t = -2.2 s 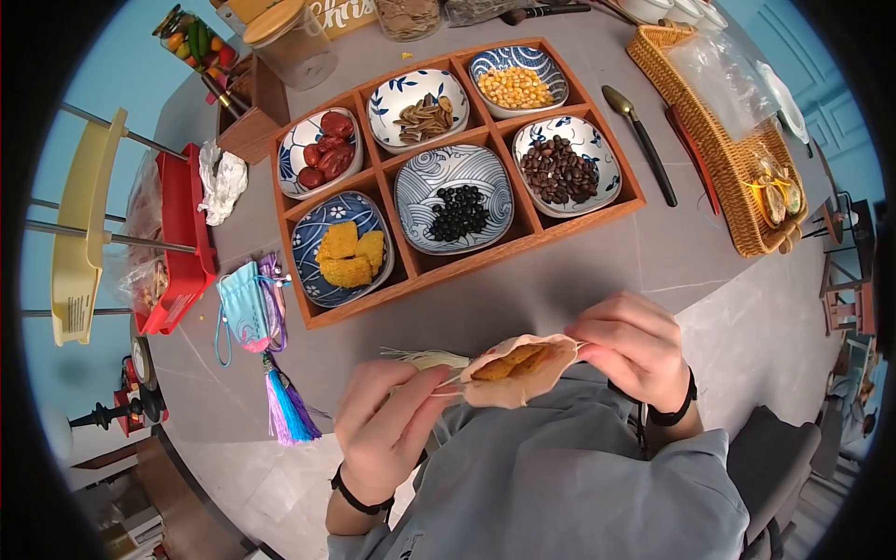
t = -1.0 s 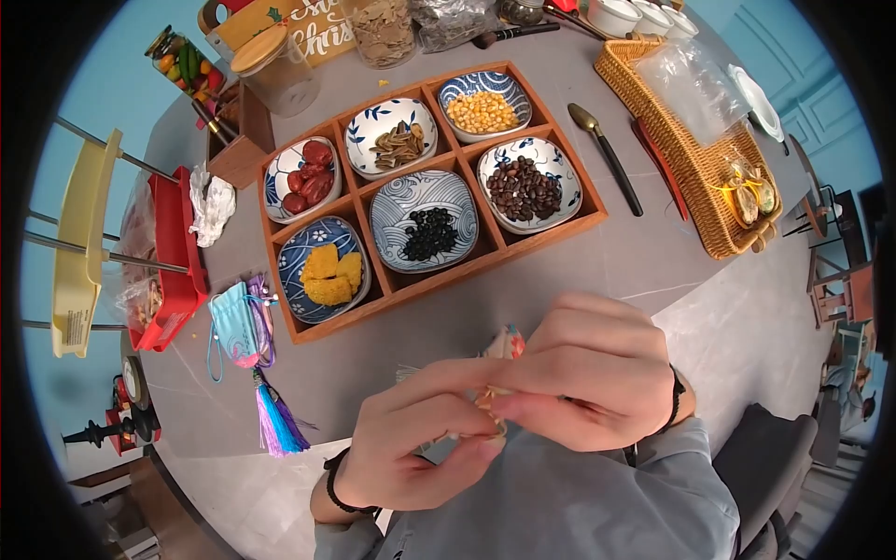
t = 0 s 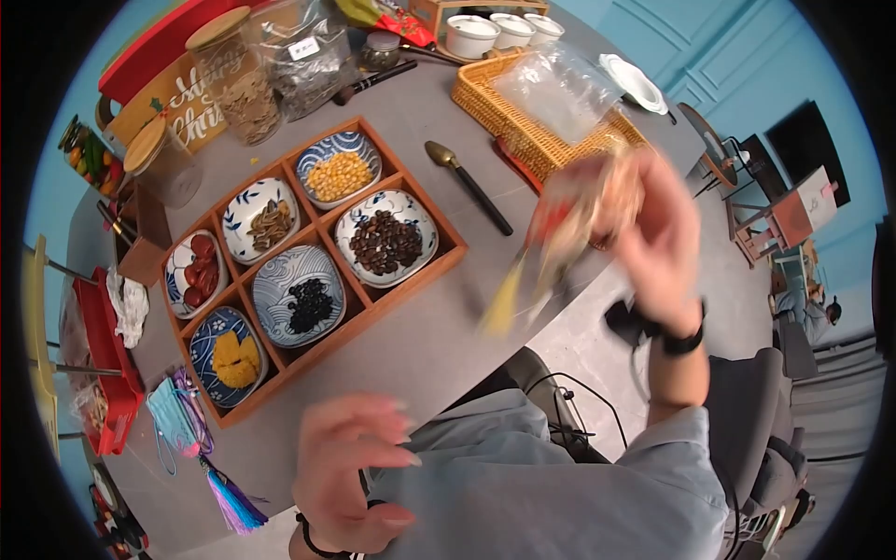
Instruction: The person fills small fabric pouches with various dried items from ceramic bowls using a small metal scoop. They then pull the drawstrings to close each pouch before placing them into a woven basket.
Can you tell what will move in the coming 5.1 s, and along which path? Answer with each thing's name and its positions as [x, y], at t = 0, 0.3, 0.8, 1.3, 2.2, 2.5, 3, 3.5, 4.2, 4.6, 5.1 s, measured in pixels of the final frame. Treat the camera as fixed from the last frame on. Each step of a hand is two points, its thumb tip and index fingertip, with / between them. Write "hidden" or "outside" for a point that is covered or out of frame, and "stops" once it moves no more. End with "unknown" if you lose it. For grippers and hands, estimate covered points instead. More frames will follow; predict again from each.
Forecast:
beige patterned drawstring pouch: [581, 207] [627, 63] [606, 199] [623, 193] [609, 206] stops
light blue drawstring pouch: [174, 416] [174, 416] [174, 416] [174, 416] [177, 424] [176, 455] [315, 488] [323, 479] [336, 479] [329, 511] [311, 470]
left hand: [412, 528]/[393, 449] [412, 525]/[397, 471] [389, 533]/[379, 479] [271, 499]/[246, 478] [162, 422]/[148, 412] [178, 480]/[151, 469] [293, 538]/[275, 522] [307, 505]/[268, 479] [257, 521]/[171, 506] [388, 516]/[226, 465] [339, 468]/[258, 420]
right hand: [596, 218]/[582, 171] [636, 65]/[629, 56] [608, 196]/[612, 198] [617, 177]/[622, 169] [470, 359]/[465, 342] [420, 427]/[385, 411] [371, 485]/[324, 491] [367, 485]/[363, 485] [389, 485]/[352, 493] [377, 524]/[340, 533] [323, 534]/[288, 525]

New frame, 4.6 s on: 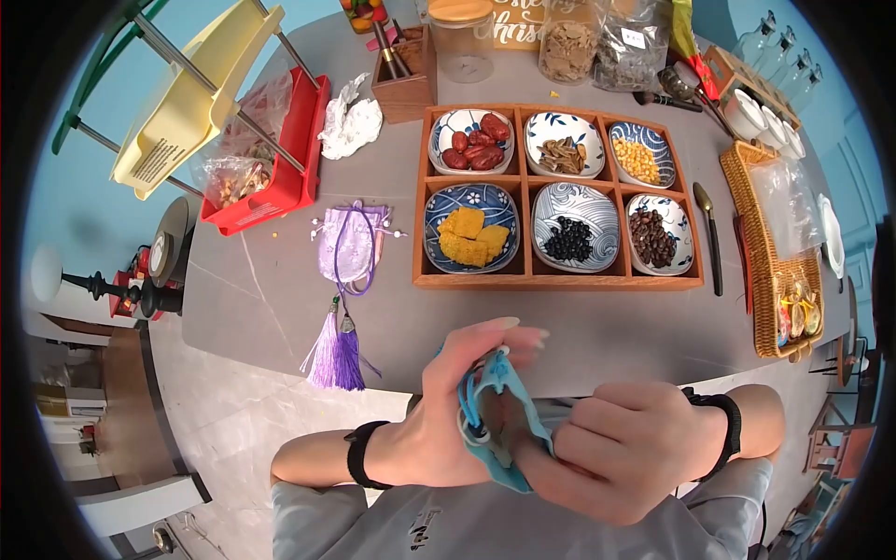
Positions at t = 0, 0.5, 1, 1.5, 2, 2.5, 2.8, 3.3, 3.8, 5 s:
light blue drawstring pouch: [501, 420] [520, 374] [522, 374] [515, 394] [525, 394] [486, 359] [525, 338] [589, 306] [607, 274] [622, 236]
metal scoop with black handle: [711, 232] [711, 232] [711, 232] [711, 232] [711, 232] [711, 232] [727, 203] [687, 134] [674, 144] [716, 147]
left hand: [542, 453]/[494, 320] [533, 387]/[519, 301] [546, 400]/[510, 296] [557, 409]/[506, 316] [553, 408]/[523, 311] [536, 461]/[532, 286] [538, 447]/[569, 265] [653, 372]/[627, 227] [677, 324]/[635, 211] [655, 270]/[617, 168]
right hand: [557, 454]/[536, 445] [513, 439]/[526, 412] [526, 437]/[522, 426] [586, 395]/[556, 387] [611, 413]/[586, 381] [716, 246]/[731, 243] [734, 230]/[742, 232] [726, 157]/[722, 142] [713, 164]/[703, 148] [759, 147]/[747, 144]

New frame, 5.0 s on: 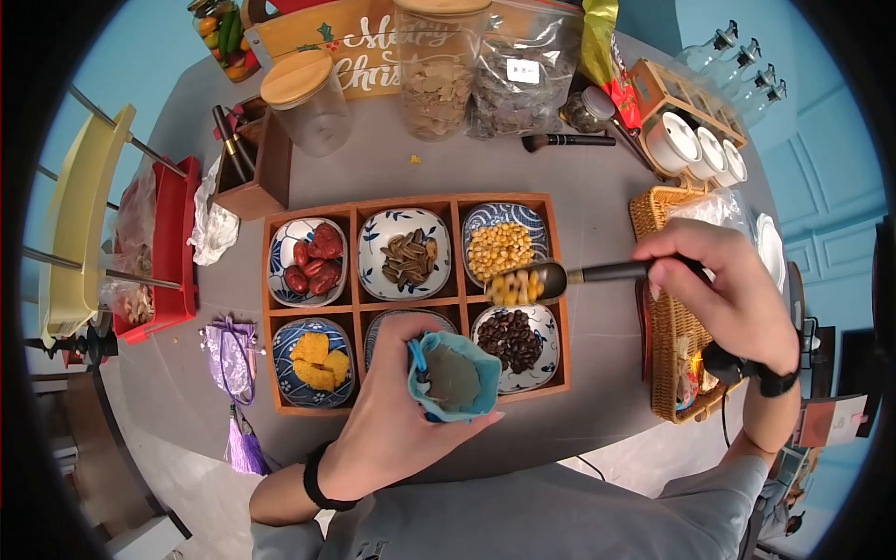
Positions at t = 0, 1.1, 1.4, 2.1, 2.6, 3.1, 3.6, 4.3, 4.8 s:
light blue drawstring pouch: [454, 378] [461, 392] [460, 393] [450, 379] [457, 364] [460, 376] [465, 398] [457, 399] [450, 383]
metal scoop with black handle: [588, 274] [560, 241] [555, 253] [555, 247] [586, 265] [541, 380] [560, 217] [555, 264] [561, 248]
left hand: [485, 418]/[436, 325] [494, 432]/[447, 344] [497, 436]/[446, 345] [492, 419]/[440, 330] [485, 408]/[440, 314] [491, 420]/[448, 325] [498, 440]/[454, 347] [497, 442]/[448, 348] [497, 428]/[443, 336]
right hand: [658, 272]/[642, 262] [611, 264]/[599, 242] [597, 254]/[590, 252] [594, 247]/[584, 248] [651, 263]/[637, 259] [638, 393]/[630, 372] [618, 249]/[605, 225] [591, 261]/[581, 257] [601, 248]/[595, 249]

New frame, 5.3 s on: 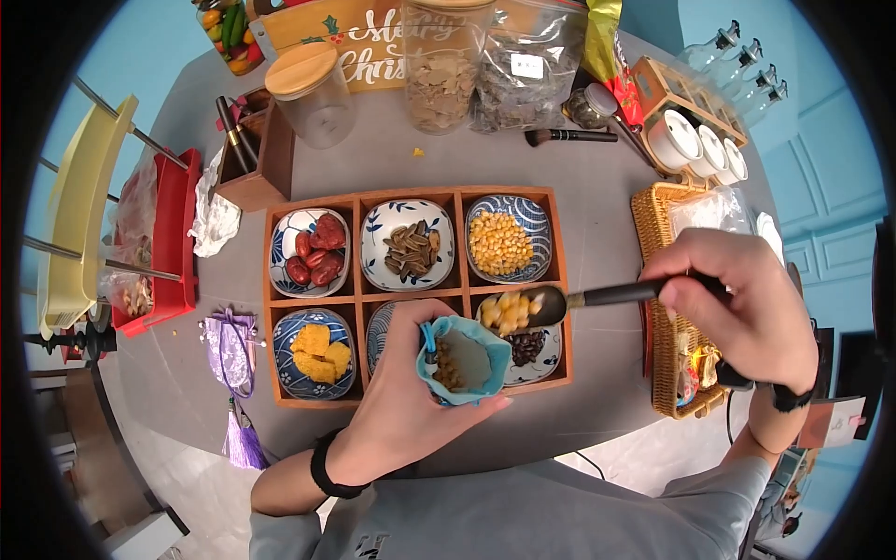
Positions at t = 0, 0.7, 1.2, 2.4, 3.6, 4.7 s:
light blue drawstring pouch: [463, 361] [459, 374] [459, 377] [462, 370] [454, 382] [464, 372]
metal scoop with black handle: [591, 297] [558, 210] [557, 249] [543, 343] [552, 248] [561, 326]
left hand: [501, 401]/[449, 316] [499, 413]/[447, 329] [499, 421]/[448, 331] [495, 412]/[450, 322] [497, 423]/[442, 334] [500, 414]/[453, 321]
right hand: [673, 290]/[659, 283] [608, 234]/[602, 215] [594, 249]/[586, 239] [627, 342]/[617, 319] [591, 241]/[584, 238] [645, 315]/[632, 298]

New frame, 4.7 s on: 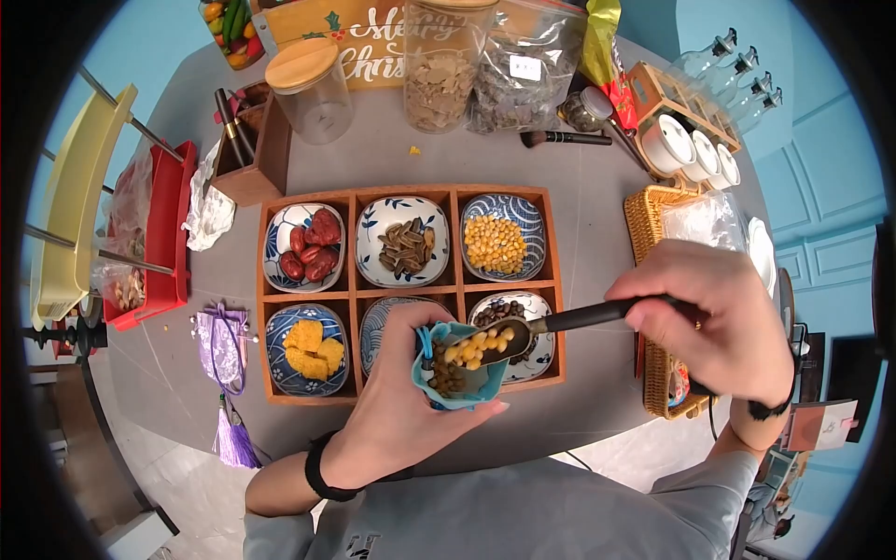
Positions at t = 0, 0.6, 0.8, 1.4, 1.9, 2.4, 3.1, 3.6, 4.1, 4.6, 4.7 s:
light blue drawstring pouch: [459, 368] [461, 382] [463, 387] [457, 387] [454, 383] [453, 367] [454, 379] [461, 396] stops
metal scoop with black handle: [557, 322] [565, 206] [539, 211] [553, 233] [543, 245] [578, 233] [545, 371] [547, 207] [548, 207] [550, 255] [548, 255]
left hand: [494, 411]/[448, 317] [494, 425]/[447, 336] [494, 429]/[450, 340] [491, 428]/[446, 338] [492, 427]/[442, 338] [490, 406]/[439, 321] [489, 419]/[444, 332] [490, 426]/[451, 345] unknown
right hand: [640, 311]/[628, 294] [618, 225]/[607, 200] [585, 230]/[570, 203] [595, 247]/[582, 229] [584, 244]/[572, 243] [628, 235]/[612, 230] [647, 383]/[635, 351] [597, 228]/[581, 209] [609, 233]/[588, 207] [590, 263]/[581, 255] [585, 259]/[576, 252]

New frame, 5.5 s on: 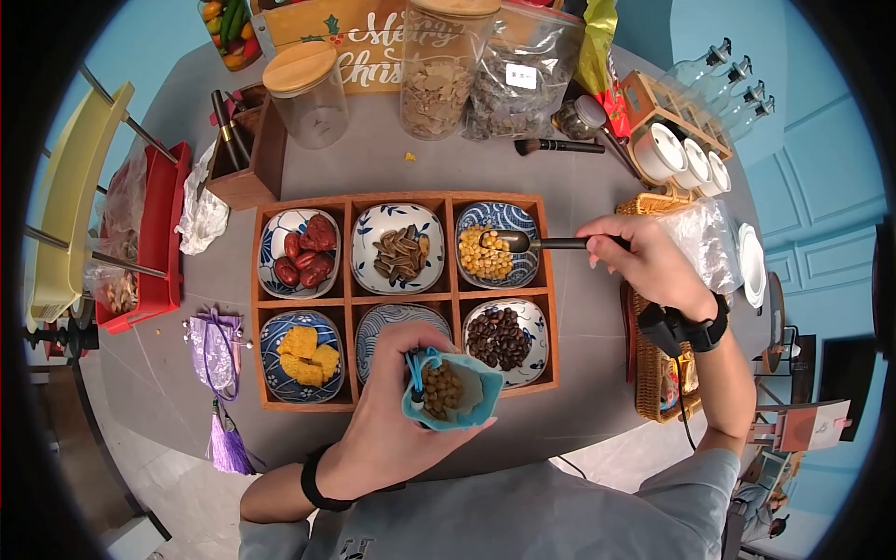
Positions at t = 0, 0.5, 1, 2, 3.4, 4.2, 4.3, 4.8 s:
metal scoop with black handle: [552, 244] [562, 323] [562, 258] [549, 254] [570, 312] [546, 215] [533, 219] [553, 220]
right hand: [593, 245]/[580, 239] [639, 312]/[624, 296] [638, 279]/[627, 248] [595, 259]/[580, 248] [642, 299]/[627, 291] [610, 237]/[593, 213] [595, 243]/[574, 219] [609, 249]/[596, 228]

